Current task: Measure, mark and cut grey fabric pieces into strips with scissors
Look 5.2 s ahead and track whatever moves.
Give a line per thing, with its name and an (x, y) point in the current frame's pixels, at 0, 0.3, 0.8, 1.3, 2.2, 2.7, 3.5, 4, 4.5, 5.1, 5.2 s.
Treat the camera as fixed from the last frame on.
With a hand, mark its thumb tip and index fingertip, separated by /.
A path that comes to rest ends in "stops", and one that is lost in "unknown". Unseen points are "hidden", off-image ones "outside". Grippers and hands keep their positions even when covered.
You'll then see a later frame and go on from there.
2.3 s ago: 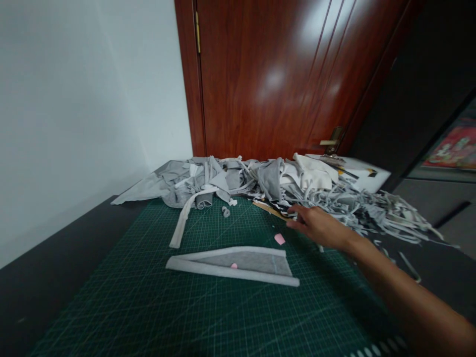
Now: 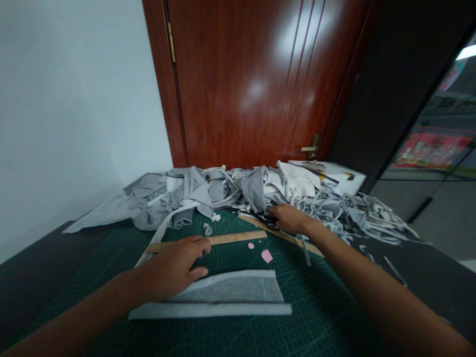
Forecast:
grey fabric piece with curled edges: (219, 296) (219, 296) (235, 308) (190, 272) (190, 270) (183, 265) (180, 253) (181, 253) (183, 246) (182, 256) (185, 253)
black tailor's scissors: (266, 217) (265, 216) (268, 207) (276, 189) (249, 198) (243, 220) (241, 226) (241, 230) (238, 231) (245, 228) (247, 227)
left hand: (207, 267)/(210, 259) (203, 283)/(200, 279) (243, 282)/(245, 280) (227, 225)/(224, 223) (211, 214)/(213, 211) (221, 224)/(221, 217) (220, 254)/(222, 234) (217, 253)/(220, 238) (216, 235)/(214, 226) (213, 238)/(214, 226) (220, 249)/(219, 233)

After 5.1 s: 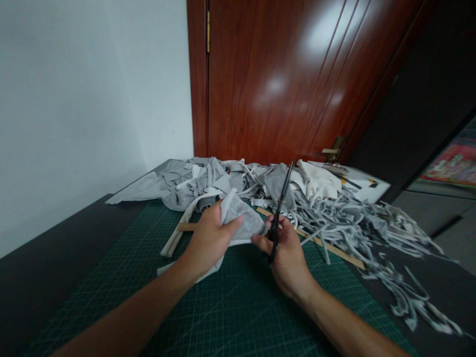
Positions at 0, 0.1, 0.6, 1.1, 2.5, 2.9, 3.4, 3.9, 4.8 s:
grey fabric piece with curled edges: (238, 226) (240, 224) (239, 226) (236, 228) (208, 212) (178, 209) (184, 215) (194, 210) (196, 202)
black tailor's scissors: (277, 215) (279, 214) (277, 216) (272, 213) (264, 224) (243, 237) (235, 247) (238, 244) (234, 249)
left hand: (247, 220)/(245, 211) (253, 230)/(249, 217) (254, 235)/(251, 213) (250, 240)/(249, 214) (233, 213)/(229, 189) (204, 195)/(199, 177) (213, 204)/(203, 178) (214, 221)/(212, 181) (217, 213)/(202, 180)
right hand: (249, 238)/(269, 223) (251, 237)/(270, 221) (248, 241)/(268, 222) (247, 242)/(265, 221) (252, 239)/(256, 230) (241, 283)/(239, 257) (230, 312)/(228, 267) (240, 297)/(231, 250) (228, 296)/(223, 253)

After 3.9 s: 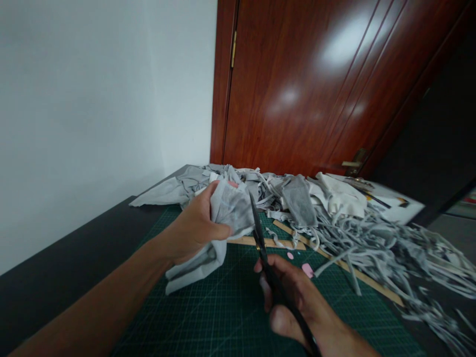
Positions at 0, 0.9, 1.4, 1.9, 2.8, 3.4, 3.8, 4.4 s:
grey fabric piece with curled edges: (222, 220) (223, 211) (225, 212) (228, 213) (227, 214) (216, 226) (212, 225) (211, 233)
black tailor's scissors: (265, 262) (262, 266) (261, 267) (262, 266) (262, 269) (267, 268) (265, 268) (262, 273)
left hand: (243, 235)/(238, 191) (244, 225)/(228, 189) (247, 226)/(227, 184) (244, 230)/(225, 177) (242, 226)/(226, 181) (235, 214)/(232, 204) (233, 206)/(230, 198) (232, 226)/(226, 194)
right hand: (273, 327)/(255, 266) (260, 323)/(249, 270) (260, 320)/(245, 273) (261, 316)/(248, 278) (251, 312)/(253, 292) (254, 308)/(264, 291) (256, 308)/(263, 294) (249, 321)/(259, 298)

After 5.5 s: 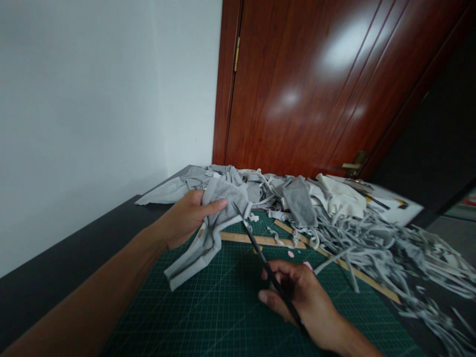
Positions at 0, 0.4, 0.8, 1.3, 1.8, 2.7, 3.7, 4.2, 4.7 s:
grey fabric piece with curled edges: (215, 223) (213, 230) (214, 232) (211, 223) (210, 225) (210, 227) (218, 238) (213, 244) (212, 246)
left hand: (235, 202)/(234, 205) (239, 220)/(231, 188) (239, 224)/(232, 189) (234, 205)/(230, 199) (234, 212)/(228, 191) (234, 210)/(229, 202) (239, 203)/(235, 203) (231, 193)/(220, 207) (229, 193)/(228, 211)
right hand: (254, 301)/(264, 289) (254, 307)/(261, 290) (256, 304)/(260, 290) (254, 303)/(263, 293) (253, 309)/(261, 291) (253, 304)/(263, 294) (259, 296)/(263, 283) (259, 304)/(264, 289) (259, 312)/(261, 292)

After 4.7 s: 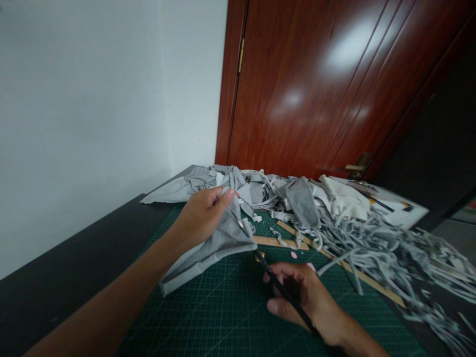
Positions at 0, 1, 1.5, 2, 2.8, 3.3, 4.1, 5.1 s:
grey fabric piece with curled edges: (218, 244) (217, 244) (216, 244) (219, 241) (221, 236) (222, 241) (223, 246) (228, 250)
left hand: (234, 192)/(233, 210) (232, 190)/(226, 211) (232, 190)/(237, 200) (233, 220)/(231, 206) (244, 210)/(231, 189) (244, 220)/(234, 194) (247, 227)/(237, 201) (250, 224)/(245, 210)
right hand: (263, 311)/(265, 291) (262, 321)/(264, 296) (260, 324)/(265, 298) (263, 308)/(271, 291) (264, 304)/(271, 287) (264, 311)/(268, 288) (261, 311)/(268, 290) (259, 299)/(271, 295)

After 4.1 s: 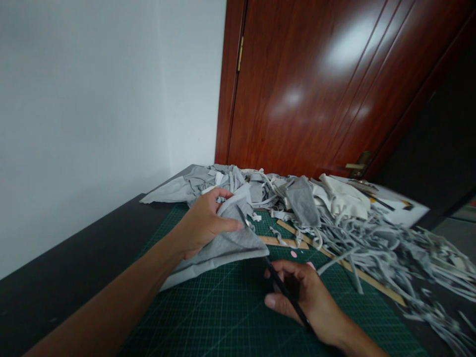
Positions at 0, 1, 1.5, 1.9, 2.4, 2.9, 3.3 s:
grey fabric piece with curled edges: (222, 246) (227, 250) (229, 240) (232, 248) (230, 239) (231, 248) (232, 251)
left hand: (246, 226)/(237, 200) (250, 223)/(244, 209) (236, 196)/(236, 206) (246, 213)/(239, 207) (236, 197)/(230, 215) (238, 203)/(229, 227) (245, 213)/(234, 207)
right hand: (260, 310)/(267, 289) (259, 298)/(270, 294) (256, 299)/(272, 293) (256, 301)/(272, 293) stops

